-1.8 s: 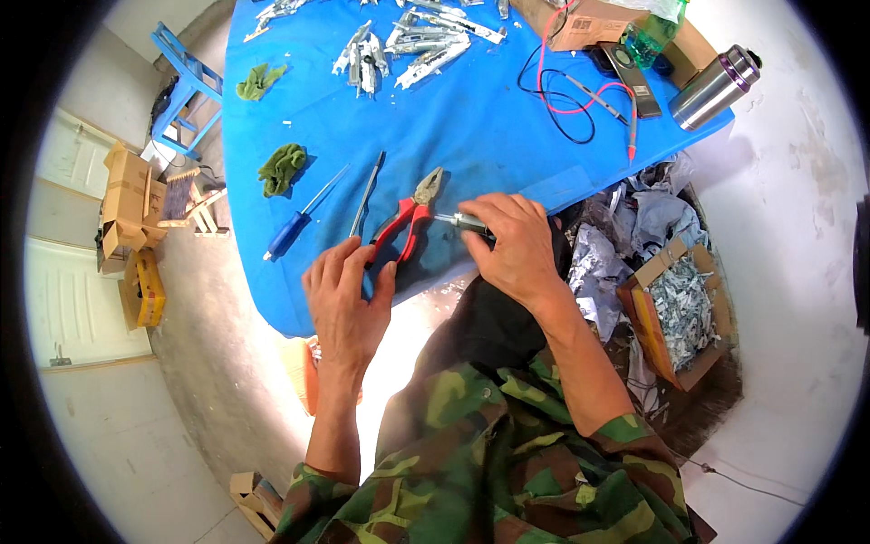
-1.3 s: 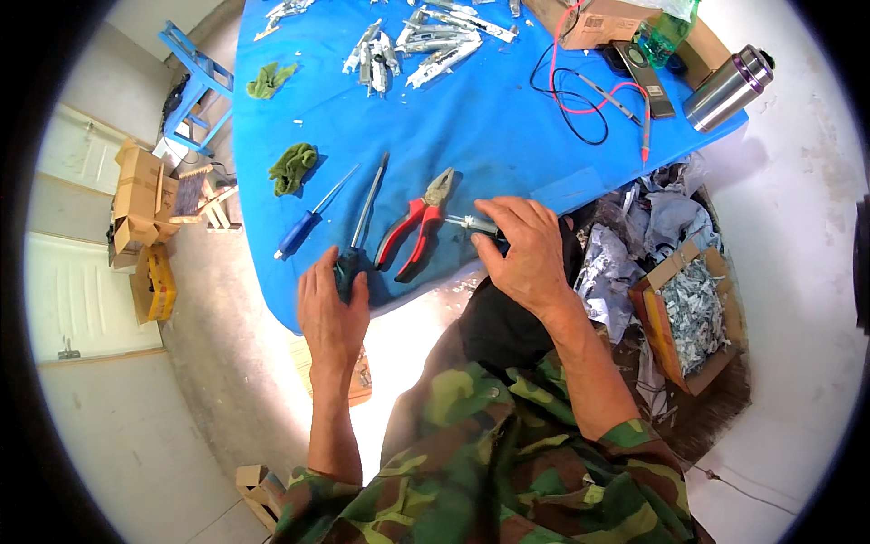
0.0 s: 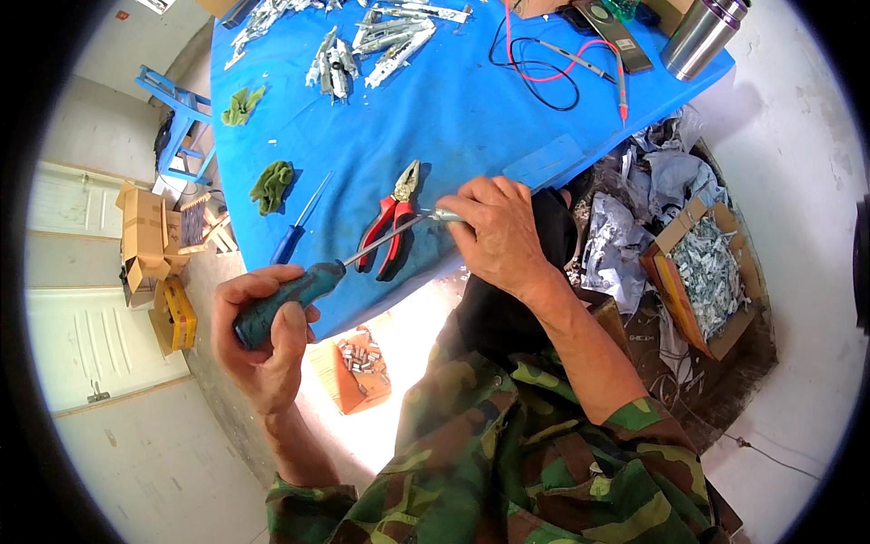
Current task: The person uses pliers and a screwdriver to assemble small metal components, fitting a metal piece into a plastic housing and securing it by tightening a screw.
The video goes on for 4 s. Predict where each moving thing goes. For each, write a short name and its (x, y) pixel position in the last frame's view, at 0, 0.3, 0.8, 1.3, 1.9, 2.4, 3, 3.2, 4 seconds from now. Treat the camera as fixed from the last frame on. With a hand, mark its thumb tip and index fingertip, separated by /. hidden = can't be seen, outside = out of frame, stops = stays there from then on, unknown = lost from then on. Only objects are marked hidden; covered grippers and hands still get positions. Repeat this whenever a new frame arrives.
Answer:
red and black pliers: (394, 215) (394, 215) (394, 215) (394, 215) (394, 215) (394, 215) (394, 215) (396, 218) (170, 208)
large teal-handled screwdriver: (337, 268) (330, 252) (340, 209) (354, 194) (331, 182) (373, 163) (421, 152) (432, 128) (359, 158)
small silver motor: (447, 215) (445, 215) (446, 217) (445, 217) (446, 216) (438, 199) stops
left hand: (290, 301)/(270, 287) (273, 271)/(262, 255) (276, 179)/(273, 178) (317, 150)/(306, 155) (357, 160)/(341, 161) (400, 148)/(362, 161) (369, 215)/(340, 199) (407, 246)/(371, 227) (139, 298)/(211, 205)
right hand: (460, 224)/(448, 207) (460, 221)/(445, 205) (458, 222)/(443, 211) (458, 222)/(444, 209) (457, 219)/(445, 209) (415, 237)/(408, 176) (354, 162)/(371, 161) (361, 154)/(379, 147) (326, 181)/(347, 171)

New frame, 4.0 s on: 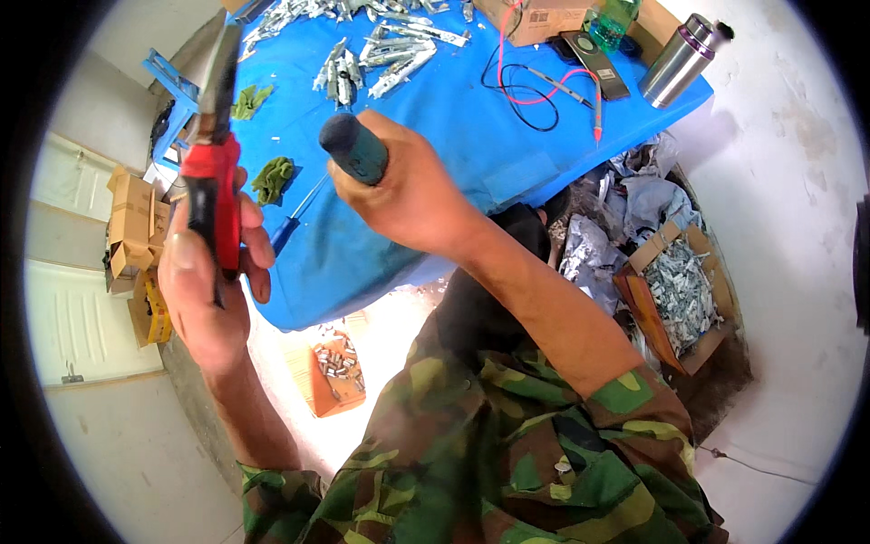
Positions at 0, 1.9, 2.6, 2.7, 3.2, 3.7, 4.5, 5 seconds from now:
red and black pliers: (211, 160) (243, 151) hidden (310, 141) (304, 214) (322, 240) stops
large teal-handled screwdriver: (362, 156) (403, 138) (380, 135) (390, 137) (572, 124) (466, 211) (473, 206) (475, 210)
left hand: (167, 231)/(236, 173) (144, 195)/(139, 155) unknown
right hand: (335, 169)/(353, 164) (355, 151)/(374, 151) (352, 152)/(362, 147) (357, 150)/(374, 146) (512, 113)/(523, 121) (454, 219)/(467, 211) stops

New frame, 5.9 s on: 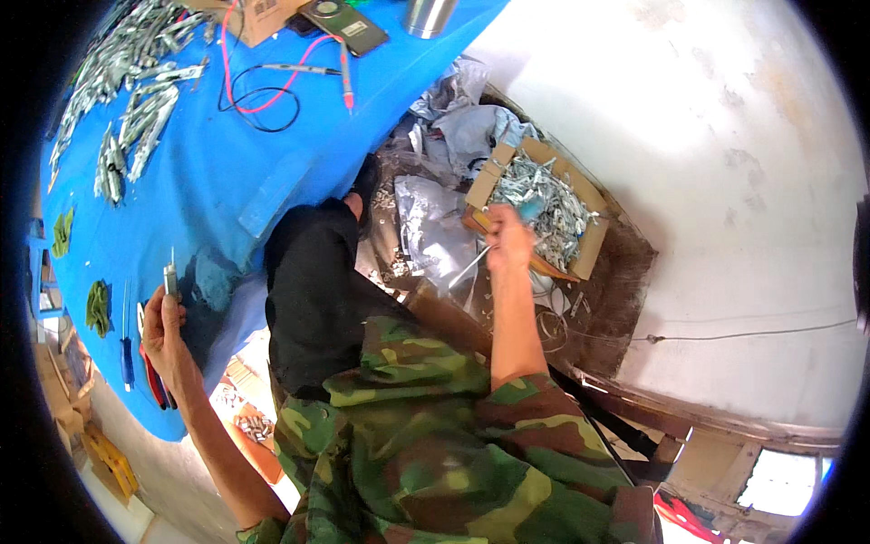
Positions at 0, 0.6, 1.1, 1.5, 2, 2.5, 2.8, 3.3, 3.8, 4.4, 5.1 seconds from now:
large teal-handled screwdriver: (498, 237) (444, 208) (259, 184) (195, 191) (142, 209) stops
small silver motor: (170, 280) (167, 280) (156, 287) (157, 289) (165, 293) (209, 304) (217, 308) (230, 316) (234, 325) (221, 326) (228, 317)
tiny motor end piece: hidden hidden hidden hidden hidden (218, 285) (226, 290) (237, 300) (240, 306) (247, 314) (308, 276)
left hand: (167, 298)/(167, 284) (163, 303)/(164, 291) (157, 305)/(162, 289) (158, 306)/(165, 291) (166, 310)/(169, 295) (219, 324)/(202, 313) (227, 326)/(208, 314) (237, 333)/(221, 311) (247, 343)/(232, 322) (226, 339)/(221, 321) (210, 334)/(218, 315)
right hand: (495, 209)/(496, 209) (469, 173)/(452, 173) (239, 134)/(241, 155) (177, 165)/(201, 169) (181, 255)/(185, 244) (226, 299)/(215, 290) (236, 298)/(228, 289) (246, 306)/(237, 298) (248, 308)/(238, 301) (253, 302)/(249, 304) (308, 268)/(301, 260)

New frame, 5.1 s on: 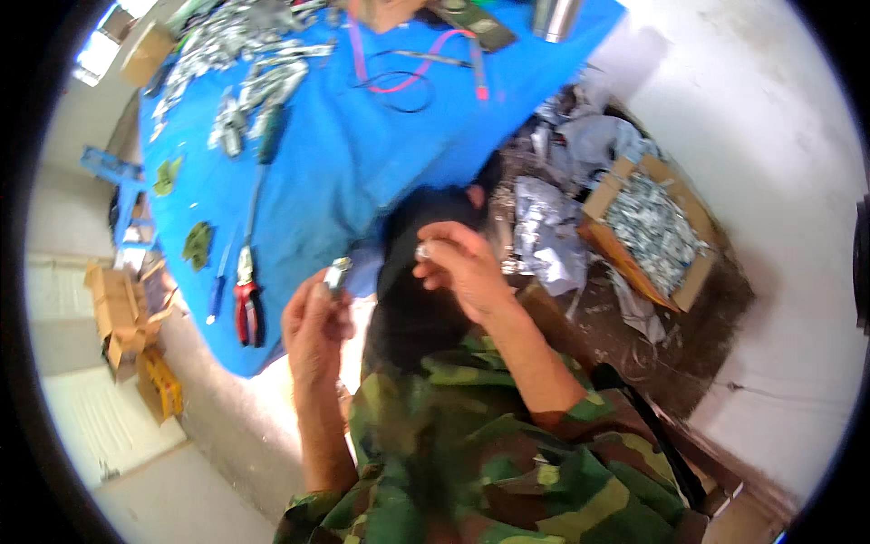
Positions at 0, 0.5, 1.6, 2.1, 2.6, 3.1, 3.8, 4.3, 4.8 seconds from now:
small silver motor: (336, 275) (320, 272) (419, 303) (420, 304) (418, 303) (412, 309) (411, 309) (414, 310) (418, 306)
left hand: (314, 288)/(324, 273) (303, 282)/(312, 265) (391, 298)/(413, 287) (410, 312)/(410, 292) (411, 316)/(412, 298) (392, 317)/(393, 305) (386, 312)/(383, 312) (385, 316)/(380, 317) (390, 316)/(389, 306)
right hand: (425, 245)/(418, 237) (631, 227)/(626, 225) (438, 298)/(418, 287) (439, 299)/(418, 291) (438, 299)/(415, 293) (428, 307)/(412, 295) (417, 316)/(406, 295) stops

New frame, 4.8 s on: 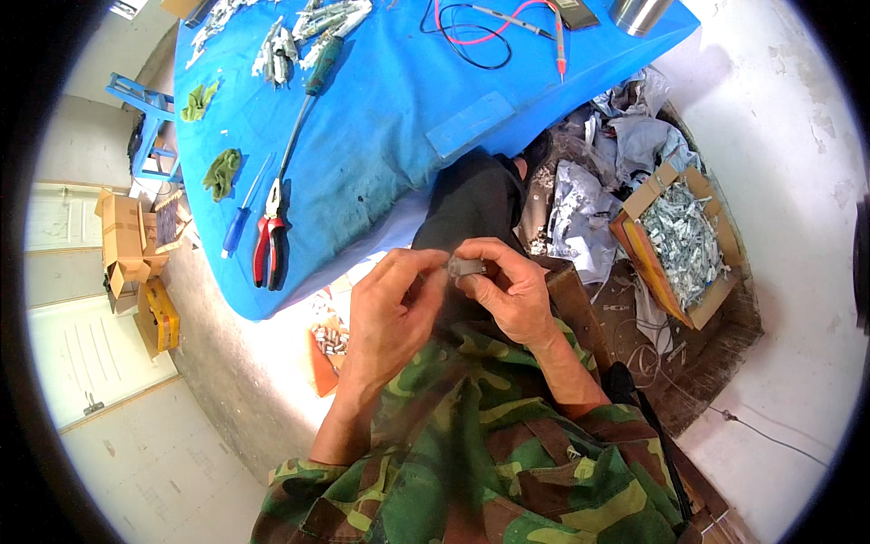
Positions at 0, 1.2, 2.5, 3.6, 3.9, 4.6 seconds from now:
small silver motor: (466, 268) (477, 256) (464, 266) (460, 274) (457, 283) (479, 261)
left hand: (438, 274)/(439, 262) (428, 279)/(423, 279) (439, 279)/(435, 279) (438, 283)/(435, 282) (437, 292)/(434, 295) (434, 305)/(431, 311)
right hand: (465, 283)/(460, 253) (477, 269)/(475, 241) (459, 281)/(456, 255) (457, 286)/(451, 262) (456, 290)/(447, 272) (490, 262)/(471, 256)

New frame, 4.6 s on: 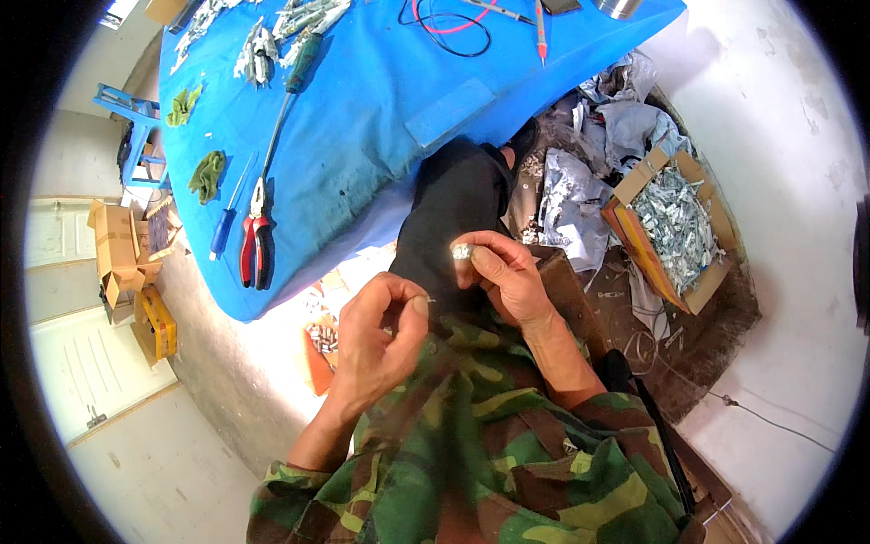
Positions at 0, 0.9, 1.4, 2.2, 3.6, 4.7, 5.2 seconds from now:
small silver motor: (464, 252) (466, 251) (445, 315) (433, 312) (449, 270) (454, 266) (428, 223)
left hand: (418, 298)/(416, 304) (365, 285)/(360, 282) (421, 341)/(411, 325) (409, 332)/(402, 317) (338, 263)/(340, 267) (375, 285)/(368, 290) (339, 297)/(345, 292)
right hand: (475, 252)/(456, 246) (480, 255)/(451, 251) (447, 330)/(432, 302) (434, 324)/(420, 301) (449, 284)/(439, 260) (465, 259)/(445, 254) (436, 228)/(417, 206)

